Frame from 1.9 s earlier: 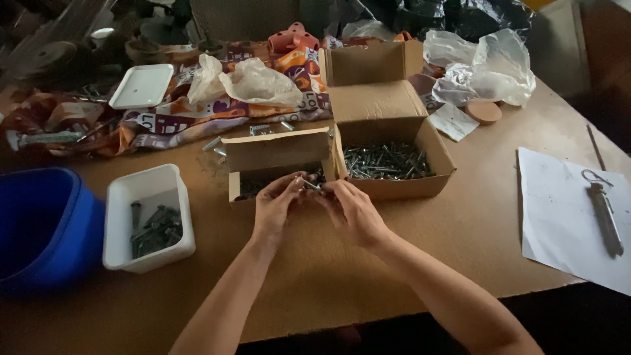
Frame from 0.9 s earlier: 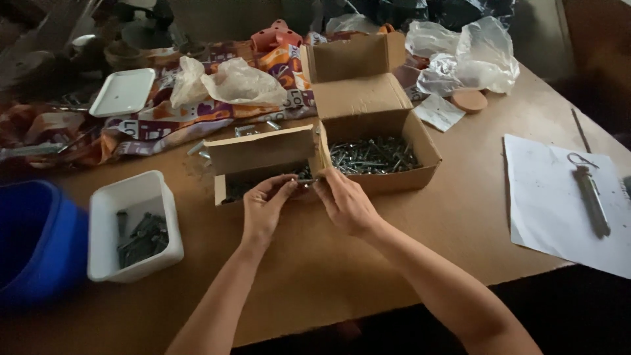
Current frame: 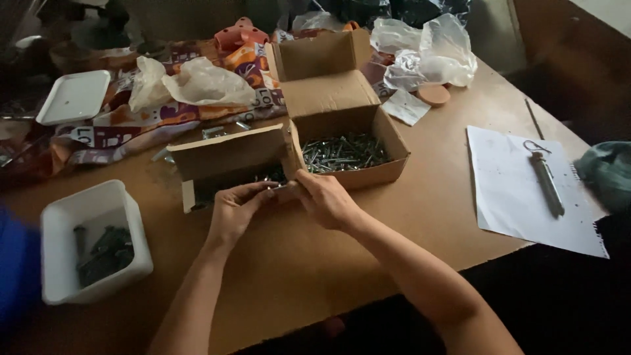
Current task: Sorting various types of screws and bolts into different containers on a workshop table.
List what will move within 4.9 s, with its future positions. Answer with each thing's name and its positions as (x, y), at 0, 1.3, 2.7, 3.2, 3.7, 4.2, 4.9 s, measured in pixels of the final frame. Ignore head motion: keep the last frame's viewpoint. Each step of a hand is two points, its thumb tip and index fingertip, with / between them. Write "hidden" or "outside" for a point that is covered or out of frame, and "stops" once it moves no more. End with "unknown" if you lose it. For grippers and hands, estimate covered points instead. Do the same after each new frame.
right hand: (293, 187)/(298, 189) (282, 195)/(283, 189) (287, 193)/(290, 200) (288, 193)/(289, 193) (286, 191)/(292, 210) (291, 185)/(299, 202) (285, 190)/(286, 191)

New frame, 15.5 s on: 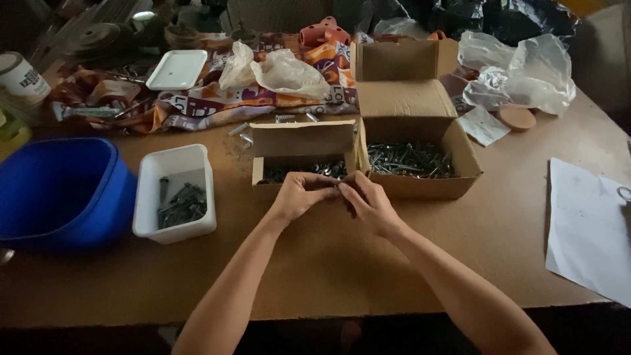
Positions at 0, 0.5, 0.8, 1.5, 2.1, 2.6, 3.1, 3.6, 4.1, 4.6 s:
left hand: (342, 194)/(342, 182) (339, 196)/(343, 183) (338, 196)/(343, 182) (331, 182)/(339, 185) (331, 177)/(330, 196) stops
right hand: (343, 186)/(339, 192) (346, 182)/(349, 207) (342, 189)/(341, 196) (354, 174)/(352, 185) (334, 193)/(341, 178) (334, 173)/(333, 189) (347, 177)/(339, 190) (337, 188)/(337, 179) (350, 176)/(342, 186) (348, 176)/(340, 192)

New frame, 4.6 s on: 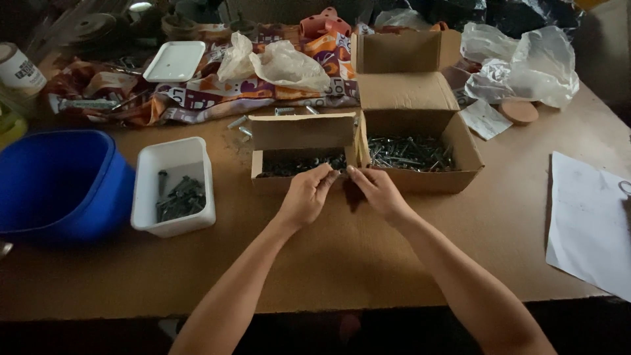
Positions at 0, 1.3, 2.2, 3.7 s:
left hand: (334, 175)/(330, 188) (328, 171)/(324, 184) (329, 170)/(327, 182) (181, 183)/(172, 195)
right hand: (348, 170)/(340, 187) (338, 179)/(341, 171) (339, 175)/(340, 182) (413, 168)/(408, 158)

